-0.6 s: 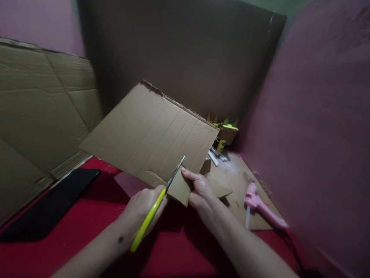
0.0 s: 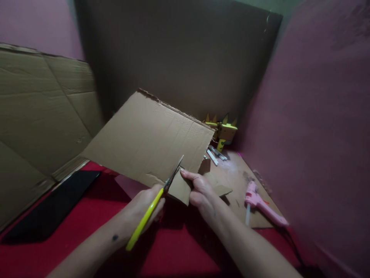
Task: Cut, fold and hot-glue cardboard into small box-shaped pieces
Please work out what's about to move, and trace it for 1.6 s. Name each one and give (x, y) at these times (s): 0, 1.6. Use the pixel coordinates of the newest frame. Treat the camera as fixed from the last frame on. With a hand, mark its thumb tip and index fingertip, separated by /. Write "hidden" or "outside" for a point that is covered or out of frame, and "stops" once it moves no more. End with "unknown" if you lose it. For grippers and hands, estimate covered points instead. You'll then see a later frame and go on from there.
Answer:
yellow and red handled scissors: (162, 191) (126, 190)
left hand: (168, 200)/(164, 205) (149, 173)/(141, 177)
right hand: (179, 173)/(178, 169) (184, 168)/(188, 162)

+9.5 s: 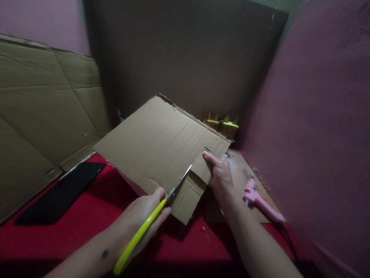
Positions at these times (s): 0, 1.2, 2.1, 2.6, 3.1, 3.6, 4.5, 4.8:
yellow and red handled scissors: (164, 202) (162, 200) (169, 195) (172, 192) (172, 192) (172, 192) (177, 182) (176, 183)
large cardboard sheet: (162, 151) (170, 150) (162, 153) (159, 151) (159, 150) (161, 150) (159, 152) (156, 153)
small cardboard square: (202, 167) (198, 170) (197, 170) (196, 171) (197, 171) (197, 170) (195, 173) (195, 173)
left hand: (172, 210)/(164, 208) (162, 221)/(167, 207) unknown
right hand: (203, 153)/(207, 148) (200, 155)/(205, 145) (198, 156)/(202, 149) (199, 156)/(204, 144) (199, 156)/(203, 145) (199, 156)/(203, 146) (197, 157)/(201, 146) (196, 157)/(201, 146)

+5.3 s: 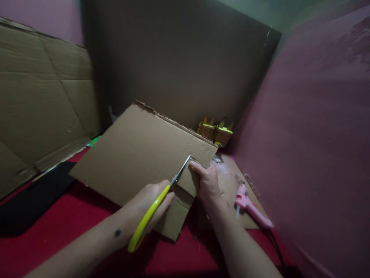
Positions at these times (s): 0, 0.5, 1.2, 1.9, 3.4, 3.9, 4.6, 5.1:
yellow and red handled scissors: (168, 188) (167, 194) (166, 201) (168, 201) hidden (178, 183) (180, 171) (183, 155)
large cardboard sheet: (143, 158) (144, 162) (141, 161) (142, 160) (150, 157) (143, 158) (146, 154) (145, 147)
small cardboard square: (188, 178) (196, 172) (199, 170) (201, 171) (202, 172) (201, 172) (198, 168) (196, 162)
left hand: (177, 195)/(168, 201) (173, 199)/(165, 206) (169, 204)/(163, 208) (167, 209)/(166, 210) unknown
right hand: (191, 162)/(196, 150) (197, 159)/(199, 151) (202, 156)/(203, 150) (203, 157)/(205, 149) (204, 156)/(206, 153) (203, 157)/(204, 153) (201, 154)/(203, 151) (194, 150)/(196, 147)

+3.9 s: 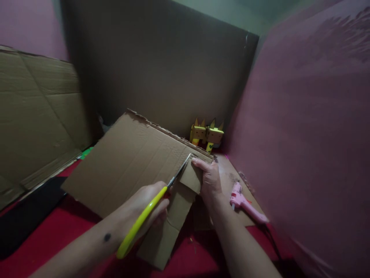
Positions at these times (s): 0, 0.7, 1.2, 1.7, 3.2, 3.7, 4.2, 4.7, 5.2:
yellow and red handled scissors: (165, 189) (165, 177) (169, 160) (140, 155) (134, 212) stops
large cardboard sheet: (134, 166) (137, 162) (135, 155) (136, 162) hidden (47, 119) (53, 122) (61, 126) (61, 126)
long cardboard strip: hidden hidden (165, 210) (174, 206) (171, 214) (172, 215) (170, 215) (165, 208) (135, 179)
small cardboard square: (191, 175) (189, 171) (186, 165) (195, 169) (182, 178) (183, 178) (183, 178) (180, 174) (182, 178)
left hand: (172, 201)/(166, 202) (176, 190)/(168, 195) (177, 168)/(168, 175) (146, 162)/(142, 160) unknown
right hand: (192, 160)/(193, 156) (190, 158)/(192, 154) (184, 154)/(186, 150) (197, 155)/(200, 152) (182, 166)/(184, 161) (182, 166)/(184, 161) (182, 165)/(184, 159) (180, 164)/(184, 158) (181, 168)/(186, 161)

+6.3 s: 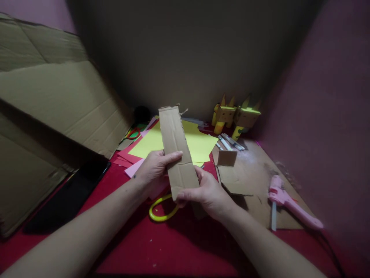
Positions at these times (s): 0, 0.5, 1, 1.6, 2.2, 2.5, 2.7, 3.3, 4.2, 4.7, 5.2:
long cardboard strip: (178, 153) (178, 151) (181, 151) (185, 159) (180, 136) (181, 138) (182, 136) (186, 137) (195, 132) (191, 110) (197, 121)
folded cardboard piece: (231, 171) (231, 171) (231, 171) (228, 145) (184, 160) (186, 163) (188, 162) (191, 163) (195, 166) (181, 176) (185, 167)
left hand: (185, 153)/(183, 155) (186, 153)/(182, 156) (191, 163)/(189, 157) (190, 160)/(188, 154) (191, 161)/(191, 153) (192, 162)/(191, 155) (192, 161)/(191, 156) (194, 162)/(192, 157) (197, 175)/(200, 163) unknown
right hand: (176, 196)/(180, 173) (174, 198)/(179, 173) (191, 177)/(191, 162) (245, 176)/(228, 162) (198, 197)/(190, 171) (199, 174)/(191, 174) (192, 183)/(189, 174) (192, 185)/(191, 175) (196, 182)/(199, 169) (199, 183)/(197, 173) (199, 178)/(194, 172)

